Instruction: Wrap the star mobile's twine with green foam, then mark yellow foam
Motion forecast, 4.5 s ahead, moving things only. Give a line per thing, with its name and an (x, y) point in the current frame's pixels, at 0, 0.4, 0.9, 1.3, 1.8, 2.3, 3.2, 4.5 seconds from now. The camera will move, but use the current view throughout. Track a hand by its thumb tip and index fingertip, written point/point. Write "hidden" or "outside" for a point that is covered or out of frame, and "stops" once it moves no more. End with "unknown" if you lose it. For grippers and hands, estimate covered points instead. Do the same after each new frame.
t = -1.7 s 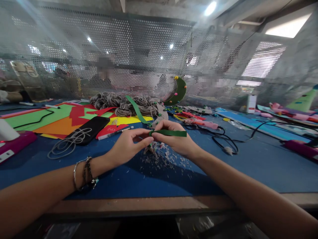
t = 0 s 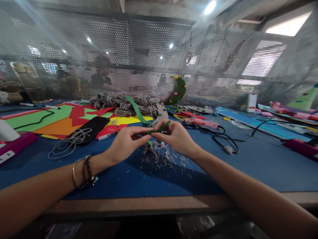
dark green foam strip: (159, 129) (157, 128) (155, 127) (153, 130) (151, 133) (152, 136) (150, 133) (150, 140)
left hand: (152, 137)/(154, 131) (149, 134)/(150, 142) (148, 133)/(151, 135) (151, 138)/(155, 140) (152, 137)/(150, 135) (150, 143)/(143, 141) (149, 137)/(147, 145) (150, 136)/(149, 141)
right hand: (151, 134)/(155, 132) (152, 132)/(155, 134) (152, 133)/(154, 136) (151, 134)/(152, 130) (151, 134)/(152, 135) (151, 134)/(155, 139) (151, 134)/(155, 133) (150, 137)/(152, 138)

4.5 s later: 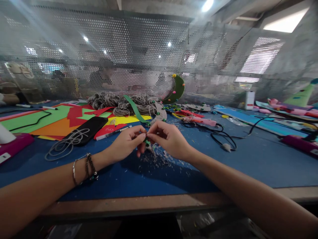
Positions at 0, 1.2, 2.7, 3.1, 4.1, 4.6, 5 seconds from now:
dark green foam strip: (147, 139) (153, 138) (152, 137) (154, 140) stops
left hand: (147, 135)/(146, 140) (154, 141)/(154, 135) (154, 140)/(151, 136) (156, 143)/(153, 138) (157, 143)/(155, 138) (156, 145)/(156, 138) (157, 146)/(156, 137)
right hand: (148, 136)/(149, 136) (155, 139)/(155, 136) (156, 141)/(154, 138) (156, 138)/(156, 137) (157, 139)/(155, 132) (155, 137)/(159, 145) (155, 137)/(160, 145)

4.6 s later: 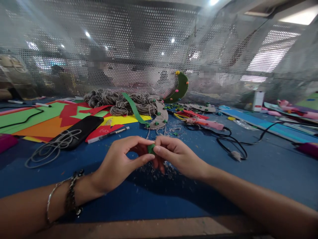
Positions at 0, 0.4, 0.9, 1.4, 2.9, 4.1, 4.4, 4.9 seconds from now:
dark green foam strip: (151, 149) (151, 150) (150, 155) (151, 159) (151, 159) (150, 160) (150, 163) (147, 173)
left hand: (154, 156)/(154, 146) (156, 158)/(154, 144) (156, 161)/(145, 158) (153, 164)/(145, 162) (152, 164)/(146, 163) (146, 164)/(144, 159) (146, 168)/(143, 166) (146, 176)/(139, 173)
right hand: (153, 147)/(158, 156) (152, 146)/(159, 156) (153, 151)/(160, 163) (155, 160)/(157, 163) (157, 161)/(161, 167) (154, 162)/(157, 163) (154, 165)/(162, 170) (156, 176)/(160, 178)

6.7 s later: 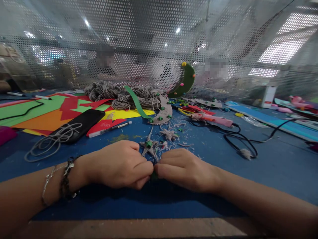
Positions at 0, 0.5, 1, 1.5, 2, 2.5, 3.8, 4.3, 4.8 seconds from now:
dark green foam strip: (155, 174) (155, 172) (153, 177) (154, 171) (155, 166) (155, 161) (152, 147) (150, 143) (155, 156)
left hand: (146, 169)/(136, 179) (143, 167)/(136, 178) (145, 176)/(134, 183) (146, 171)/(135, 179) (157, 186)/(138, 177) (154, 164)/(142, 164) (153, 156)/(149, 154) (146, 148)/(152, 141) (150, 158)/(161, 158)
right hand: (162, 173)/(163, 180) (163, 173)/(160, 178) (161, 179)/(160, 182) (161, 177)/(160, 179) (162, 178)/(167, 180) (159, 159)/(158, 158) (167, 143)/(164, 143) (213, 120)/(220, 121) unknown

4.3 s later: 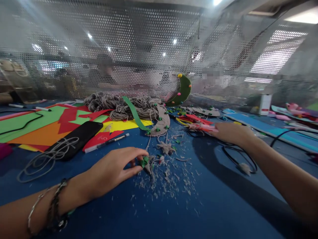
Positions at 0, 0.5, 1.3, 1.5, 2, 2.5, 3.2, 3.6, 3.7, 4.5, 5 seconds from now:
dark green foam strip: (145, 161) (149, 177) (146, 151) (142, 146) hidden hidden hidden hidden hidden hidden hidden
pink hot glue gun: (206, 129) (206, 126) (206, 121) (206, 121) (204, 122) (205, 123) (205, 121) stops
left hand: (140, 167)/(147, 159) (144, 178)/(155, 178) (146, 152)/(150, 152) (140, 146)/(144, 147) (139, 161)/(141, 157) (140, 150)/(136, 155) (140, 158)/(138, 153) (145, 141)/(146, 145) (150, 144)/(151, 147) (160, 148)/(160, 142) (166, 167)/(171, 158)

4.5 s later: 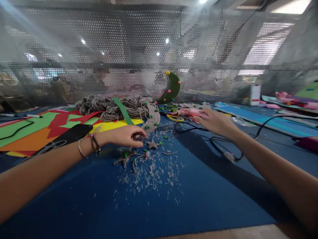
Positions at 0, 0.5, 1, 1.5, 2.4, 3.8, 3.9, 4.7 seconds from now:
dark green foam strip: hidden hidden hidden hidden hidden (139, 140) (144, 143) (146, 144)
pink hot glue gun: (193, 114) (192, 114) (177, 117) (167, 124) (165, 124) (180, 112) stops
left hand: (143, 142)/(146, 137) (148, 160)/(155, 152) (127, 139)/(135, 139) (126, 149)/(141, 144) (131, 149)/(135, 148) (139, 141)/(140, 137) (143, 144)/(144, 141) (147, 141)/(148, 142)
right hand: (194, 117)/(199, 116) (192, 117)/(197, 115) (179, 124)/(180, 112) (171, 131)/(169, 119) (172, 130)/(169, 121) (181, 119)/(184, 113) stops

